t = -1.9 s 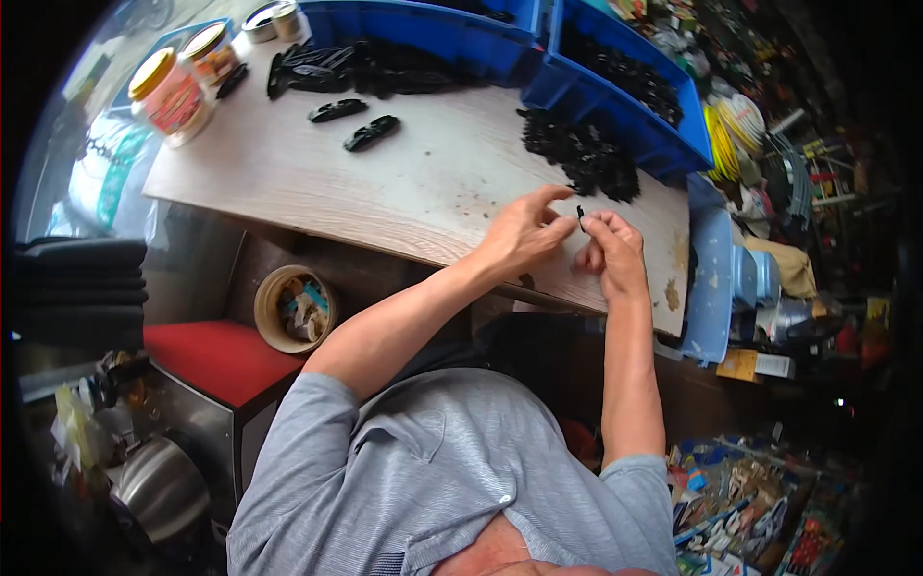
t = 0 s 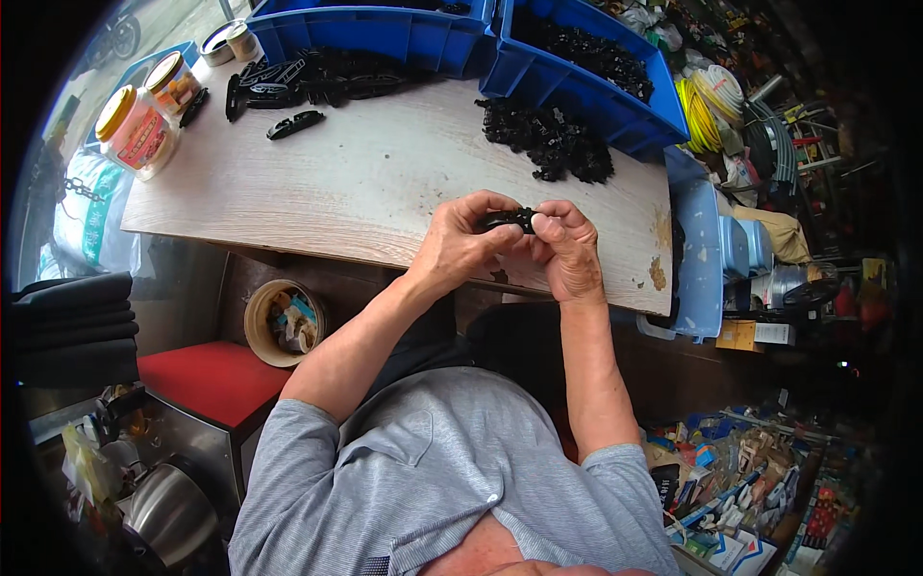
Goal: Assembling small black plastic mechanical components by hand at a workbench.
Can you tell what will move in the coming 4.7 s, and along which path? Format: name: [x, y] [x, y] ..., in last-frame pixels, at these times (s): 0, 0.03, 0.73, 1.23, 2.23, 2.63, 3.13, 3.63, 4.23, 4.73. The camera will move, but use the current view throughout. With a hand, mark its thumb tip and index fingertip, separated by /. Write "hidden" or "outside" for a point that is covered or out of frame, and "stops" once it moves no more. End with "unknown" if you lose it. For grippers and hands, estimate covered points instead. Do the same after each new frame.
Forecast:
long black plastic housing: [505, 220] [506, 221] [504, 215] [487, 210] hidden hidden hidden hidden hidden hidden
long black plastic housing: [296, 124] [296, 124] [296, 124] [296, 124] [376, 142] [426, 166] [419, 167] [419, 167] [419, 167] [473, 192]
small black plastic clip: hidden hidden hidden hidden hidden [545, 179] [557, 188] [543, 206] [523, 212] [534, 202]
left hand: [519, 230]/[518, 214] [519, 228]/[519, 213] [522, 210]/[524, 218] [523, 219]/[524, 225] [360, 173]/[377, 149] [403, 188]/[422, 163] [474, 227]/[483, 203] [532, 211]/[532, 199] [509, 203]/[507, 202] [461, 204]/[461, 183]
right hand: [540, 216]/[540, 209] [539, 217]/[539, 210] [545, 218]/[544, 208] [538, 211]/[540, 240] [609, 197]/[612, 200] [558, 182]/[563, 179] [562, 188]/[567, 195] [553, 198]/[547, 206] [538, 211]/[537, 208] [548, 204]/[544, 202]

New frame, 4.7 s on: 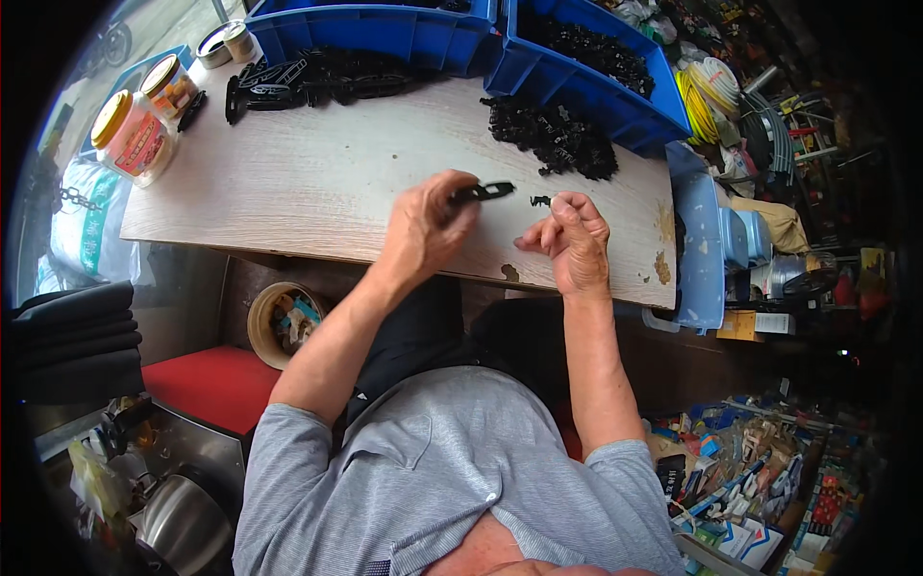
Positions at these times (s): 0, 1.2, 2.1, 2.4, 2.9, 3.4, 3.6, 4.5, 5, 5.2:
long black plastic housing: [480, 192] [516, 219] hidden hidden hidden hidden hidden hidden hidden hidden
long black plastic housing: hidden hidden [434, 105] [467, 147] [443, 145] [443, 145] [443, 145] [460, 144] [469, 167] [490, 179]
small black plastic clip: hidden hidden hidden hidden hidden hidden [538, 182] [551, 206] [548, 202] [547, 197]
left hand: [469, 204]/[468, 183] [515, 210]/[516, 213] [421, 112]/[426, 97] [472, 158]/[476, 135] [537, 178]/[538, 169] [521, 187]/[531, 175] [533, 185]/[532, 178] [462, 158]/[456, 138] [453, 181]/[455, 164] [478, 193]/[477, 172]
right hand: [555, 202]/[551, 200] [537, 209]/[543, 237] [635, 206]/[629, 215] [578, 181]/[581, 187] [576, 180]/[577, 188] [574, 185]/[574, 191] [568, 191]/[568, 192] [564, 202]/[564, 203] stops

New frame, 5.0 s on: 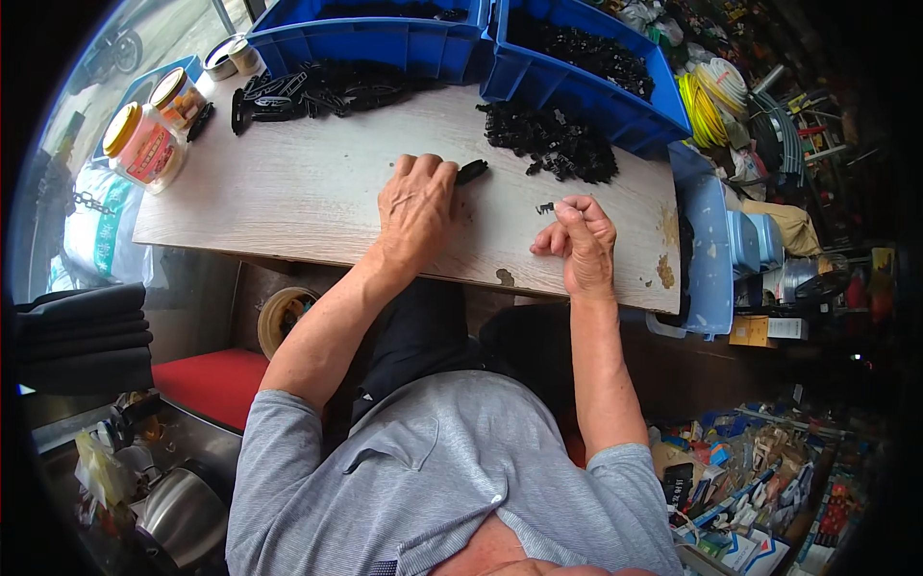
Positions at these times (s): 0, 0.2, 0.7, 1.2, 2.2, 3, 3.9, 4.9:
long black plastic housing: [466, 174] [487, 185] [527, 215] [531, 211] hidden hidden hidden hidden
small black plastic clip: hidden hidden hidden hidden [537, 169] [550, 203] stops
left hand: [451, 188]/[452, 171] [475, 199]/[474, 179] [532, 223]/[534, 209] [526, 203]/[526, 210] [526, 174]/[530, 168] [539, 201]/[539, 205] [380, 103]/[385, 87] [471, 212]/[472, 187]
right hand: [561, 205]/[560, 206] [559, 204]/[557, 202] [555, 210]/[555, 204] [551, 206]/[549, 216] [639, 211]/[631, 215] [556, 210]/[554, 199] [565, 208]/[563, 209] [567, 210]/[566, 208]

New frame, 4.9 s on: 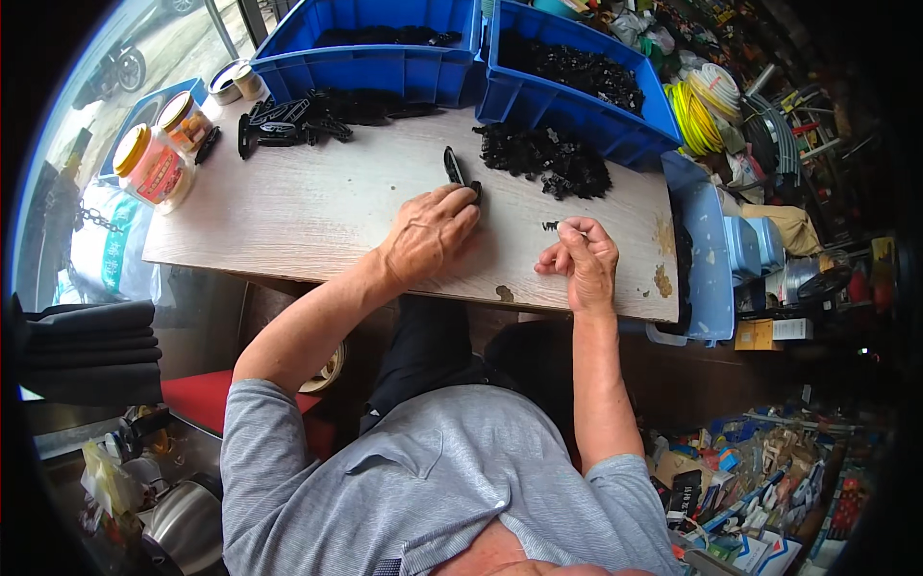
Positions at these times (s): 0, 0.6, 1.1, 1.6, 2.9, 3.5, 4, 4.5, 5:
long black plastic housing: [473, 192] [444, 191] [533, 243] [546, 243] hidden hidden hidden hidden hidden
left hand: [471, 231]/[471, 207] [433, 205]/[435, 177] [545, 252]/[543, 240] [544, 231]/[544, 237] [426, 165]/[426, 149] [444, 174]/[438, 167] [493, 187]/[495, 187] [528, 209]/[530, 212] [518, 216]/[519, 209]
right hand: [564, 226]/[563, 224] [567, 226]/[564, 225] [567, 233]/[564, 228] [560, 237]/[560, 232] [634, 215]/[629, 227] [566, 178]/[570, 189] [566, 199]/[568, 205] [541, 229]/[547, 220] [545, 227]/[548, 221]

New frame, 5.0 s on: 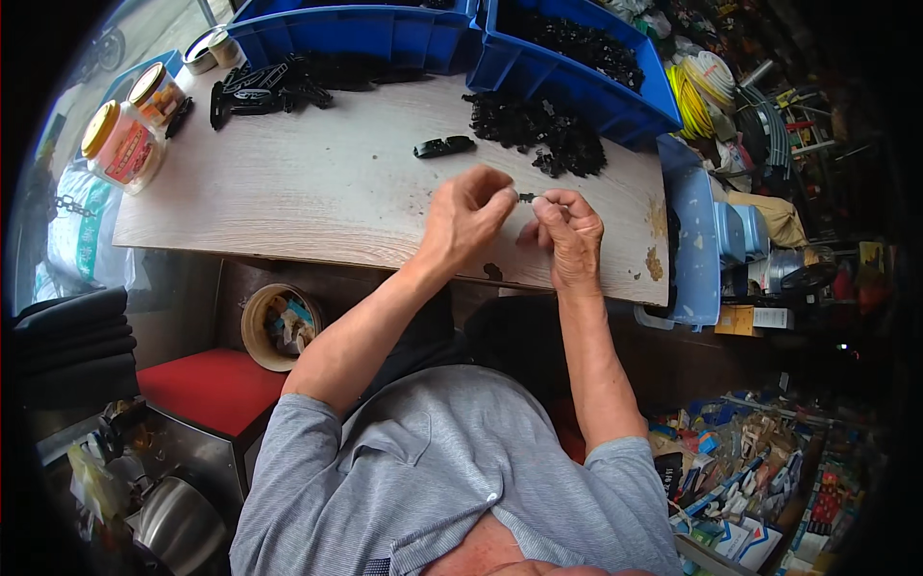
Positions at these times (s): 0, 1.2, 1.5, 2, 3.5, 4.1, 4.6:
long black plastic housing: [444, 145] [519, 201] [528, 203] [532, 210] hidden hidden hidden
small black plastic clip: hidden hidden hidden hidden hidden [546, 183] [524, 195]
left hand: [506, 190]/[506, 183] [533, 203]/[530, 202] [525, 190]/[521, 201] [527, 198]/[524, 199] [436, 131]/[433, 107] [541, 180]/[541, 181] [486, 167]/[477, 143]
right hand: [535, 203]/[538, 196] [546, 203]/[547, 198] [544, 194]/[542, 197] [548, 204]/[551, 228] [555, 168]/[556, 171] [551, 189]/[549, 193] [541, 192]/[540, 194]

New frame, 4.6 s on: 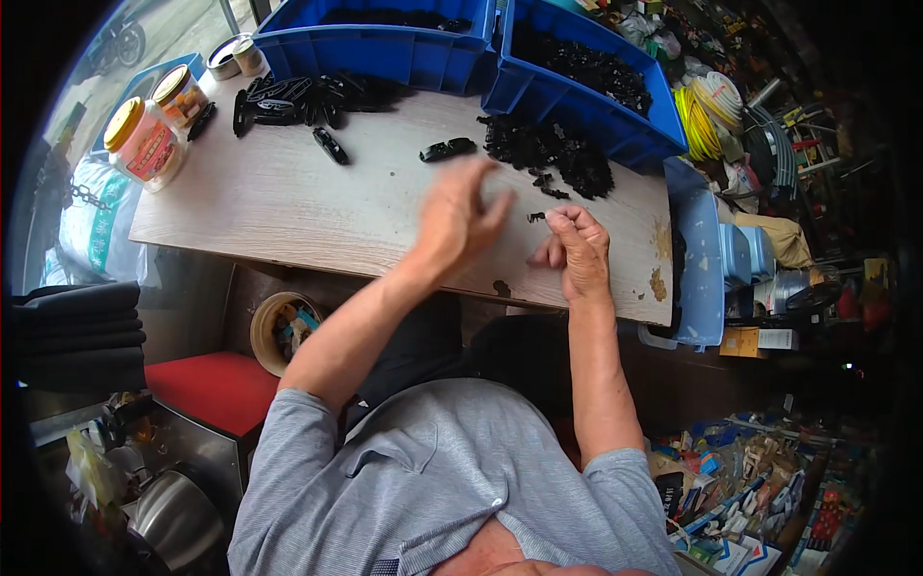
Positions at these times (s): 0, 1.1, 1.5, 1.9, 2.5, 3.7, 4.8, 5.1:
long black plastic housing: [447, 148] [539, 223] [536, 222] [569, 219] hidden hidden hidden hidden
long black plastic housing: [330, 145] [330, 145] [330, 145] [330, 145] [449, 178] [438, 177] [515, 227] [527, 231]
left hand: [502, 188]/[494, 164] [539, 215]/[537, 220] [531, 214]/[532, 219] [418, 189]/[433, 164] [432, 187]/[446, 166] [533, 216]/[535, 211] [514, 237]/[516, 219] [535, 240]/[538, 227]
right hand: [553, 214]/[552, 215] [554, 217]/[558, 212] [551, 217]/[550, 239] [591, 222]/[585, 253] [605, 209]/[607, 210] [557, 215]/[546, 221] [562, 223]/[558, 219] [557, 228]/[557, 223]

